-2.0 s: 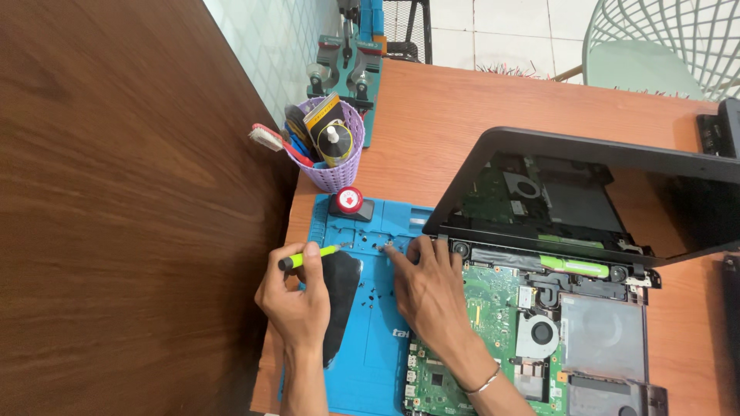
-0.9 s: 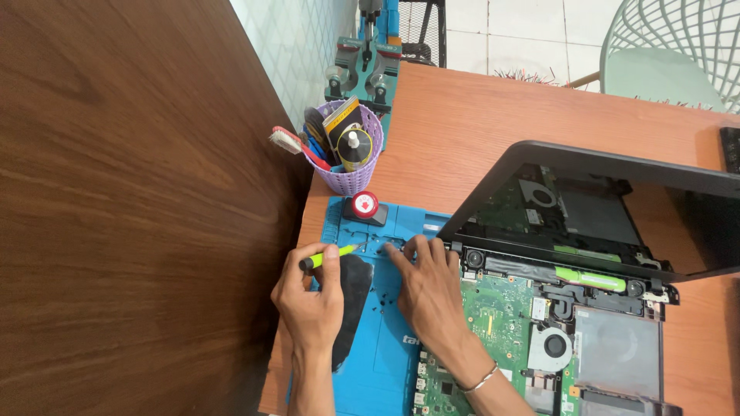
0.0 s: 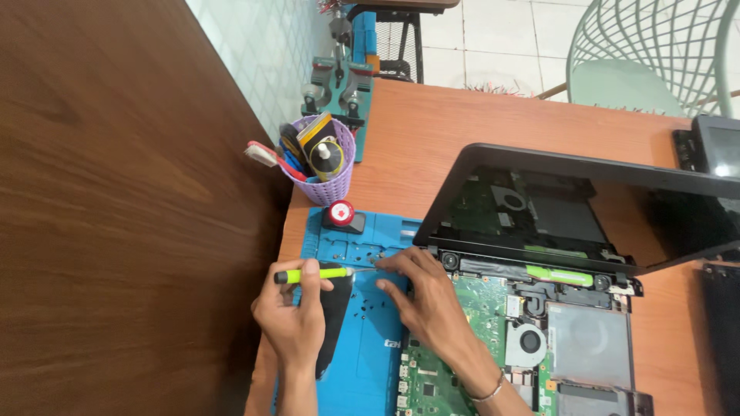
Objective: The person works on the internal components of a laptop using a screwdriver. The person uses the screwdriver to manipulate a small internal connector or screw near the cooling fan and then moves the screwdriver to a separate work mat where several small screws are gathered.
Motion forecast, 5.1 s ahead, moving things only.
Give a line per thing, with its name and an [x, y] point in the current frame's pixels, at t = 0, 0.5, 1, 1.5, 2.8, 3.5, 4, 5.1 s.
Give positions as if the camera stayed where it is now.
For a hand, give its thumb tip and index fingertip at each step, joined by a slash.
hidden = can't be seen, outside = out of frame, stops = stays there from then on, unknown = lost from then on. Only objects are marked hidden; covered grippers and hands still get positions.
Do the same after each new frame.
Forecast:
lime green screwdriver: [323, 274] [421, 303] [507, 329] [533, 334] [553, 329] [553, 325] [566, 331] [591, 340]
left hand: [314, 262]/[316, 267] [417, 290]/[412, 294] [505, 315]/[497, 319] [537, 320]/[525, 320] [566, 324]/[549, 322] [570, 324]/[552, 320] [584, 334]/[569, 327] [606, 345]/[585, 335]
right hand: [380, 285]/[381, 266] [478, 312]/[479, 302] [542, 339]/[543, 327] [552, 342]/[556, 334] [552, 395]/[561, 337] [550, 392]/[562, 340] [553, 392]/[566, 342] [554, 391]/[570, 341]

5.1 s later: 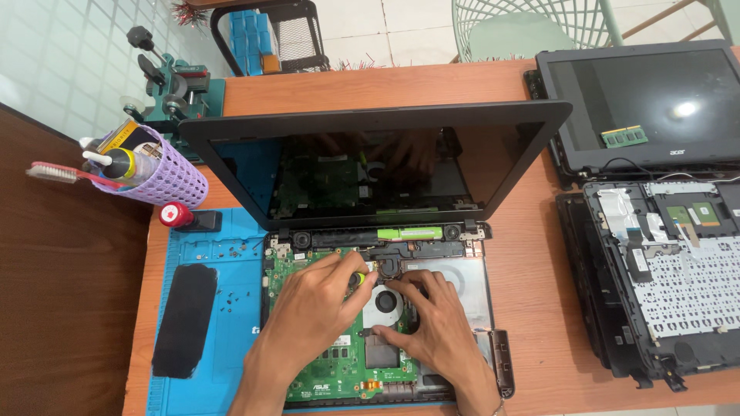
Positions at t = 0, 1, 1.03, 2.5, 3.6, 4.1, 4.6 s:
left hand: [372, 279]/[357, 274] [366, 286]/[364, 266] [364, 283]/[365, 260] [353, 303]/[361, 278] [363, 299]/[372, 280] [359, 301]/[374, 275] [359, 301]/[372, 268]

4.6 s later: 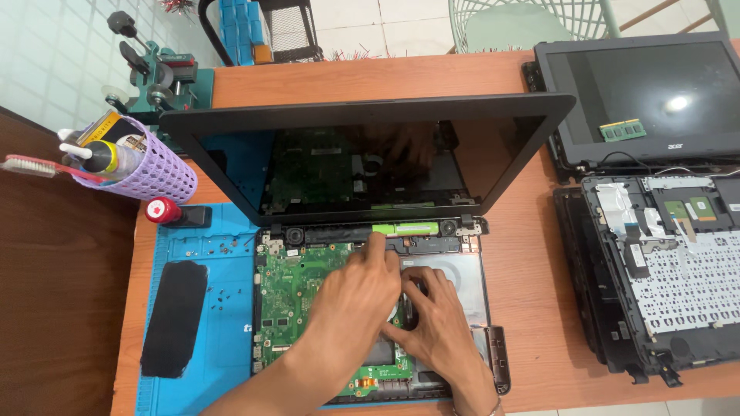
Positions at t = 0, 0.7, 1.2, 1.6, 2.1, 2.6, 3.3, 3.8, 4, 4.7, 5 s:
left hand: [353, 301]/[367, 267] [355, 305]/[373, 273] [351, 299]/[366, 275] [351, 301]/[367, 272] [346, 299]/[360, 275] [332, 292]/[344, 271] [342, 293]/[354, 270] [356, 283]/[355, 271] [350, 290]/[360, 271] [345, 289]/[355, 271] [354, 296]/[363, 279]

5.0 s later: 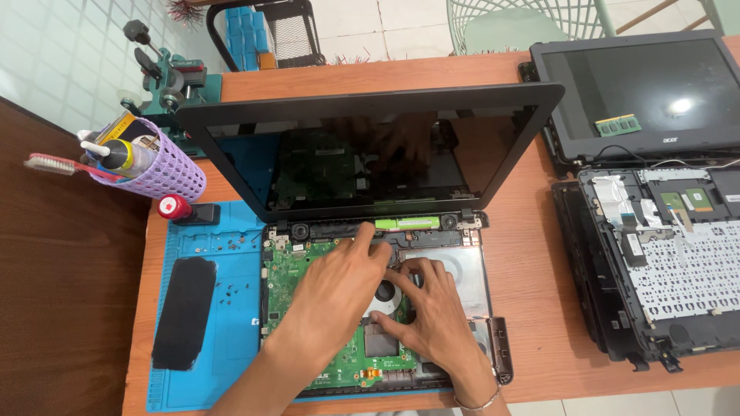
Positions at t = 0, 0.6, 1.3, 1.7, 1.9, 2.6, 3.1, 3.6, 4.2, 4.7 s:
lime green screwdriver: hidden hidden hidden hidden hidden hidden [339, 272] [328, 275] stops
left hand: [354, 285]/[362, 268] [349, 280]/[357, 263] [350, 274]/[355, 263] [354, 292]/[373, 264] [352, 284]/[363, 263] [359, 269]/[351, 266] [350, 274]/[334, 273] [333, 278]/[323, 278] [325, 280]/[320, 278] [325, 280]/[321, 278]

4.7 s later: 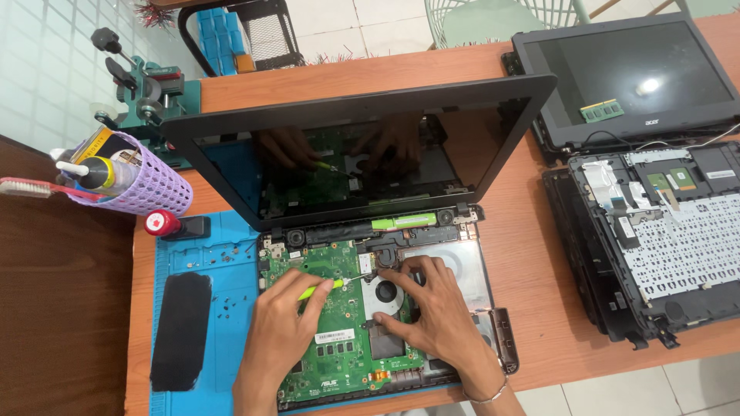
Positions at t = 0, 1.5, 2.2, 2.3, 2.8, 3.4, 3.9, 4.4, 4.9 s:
lime green screwdriver: [326, 287] [324, 286] [323, 285] [322, 287] [293, 301] [177, 359] [180, 364] [161, 368] [185, 351]
left hand: [327, 286]/[322, 285] [325, 284]/[321, 283] [323, 283]/[320, 285] [322, 284]/[318, 286] [293, 299]/[290, 299] [179, 362]/[172, 355] [180, 370]/[176, 362] [161, 371]/[157, 364] [186, 351]/[184, 345]
right hand: [375, 322]/[383, 275] [378, 321]/[378, 273] [377, 322]/[377, 274] [377, 323]/[376, 275] [371, 321]/[373, 270] [258, 347]/[245, 305] [223, 368]/[219, 329] [225, 364]/[224, 323] [231, 353]/[240, 308]

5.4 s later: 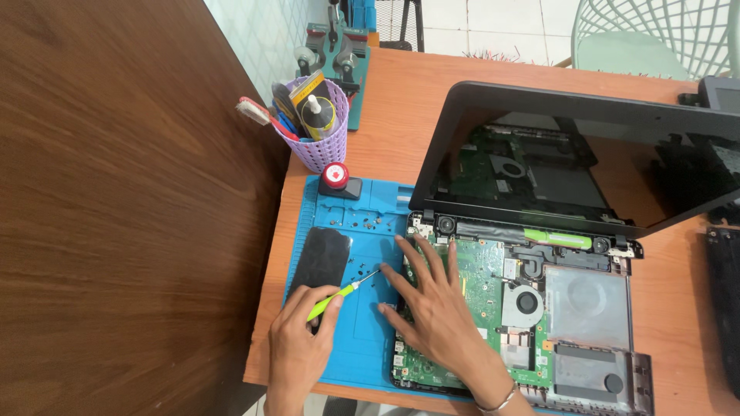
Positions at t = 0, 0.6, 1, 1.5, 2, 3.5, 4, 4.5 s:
lime green screwdriver: [339, 296] [324, 292] [314, 284] [311, 281] [307, 280] [282, 263] [294, 240] [279, 257]
left hand: [339, 299]/[336, 292] [322, 292]/[320, 286] [308, 286]/[308, 279] [303, 285]/[306, 278] [300, 283]/[301, 277] [285, 261]/[285, 254] [285, 239]/[289, 235] [266, 247]/[273, 249]
right hand: [380, 310]/[384, 267] [380, 307]/[382, 265] [391, 303]/[395, 268] [396, 299]/[397, 266] [398, 297]/[397, 265] [379, 271]/[376, 244] [379, 254]/[376, 229] [368, 256]/[366, 236]

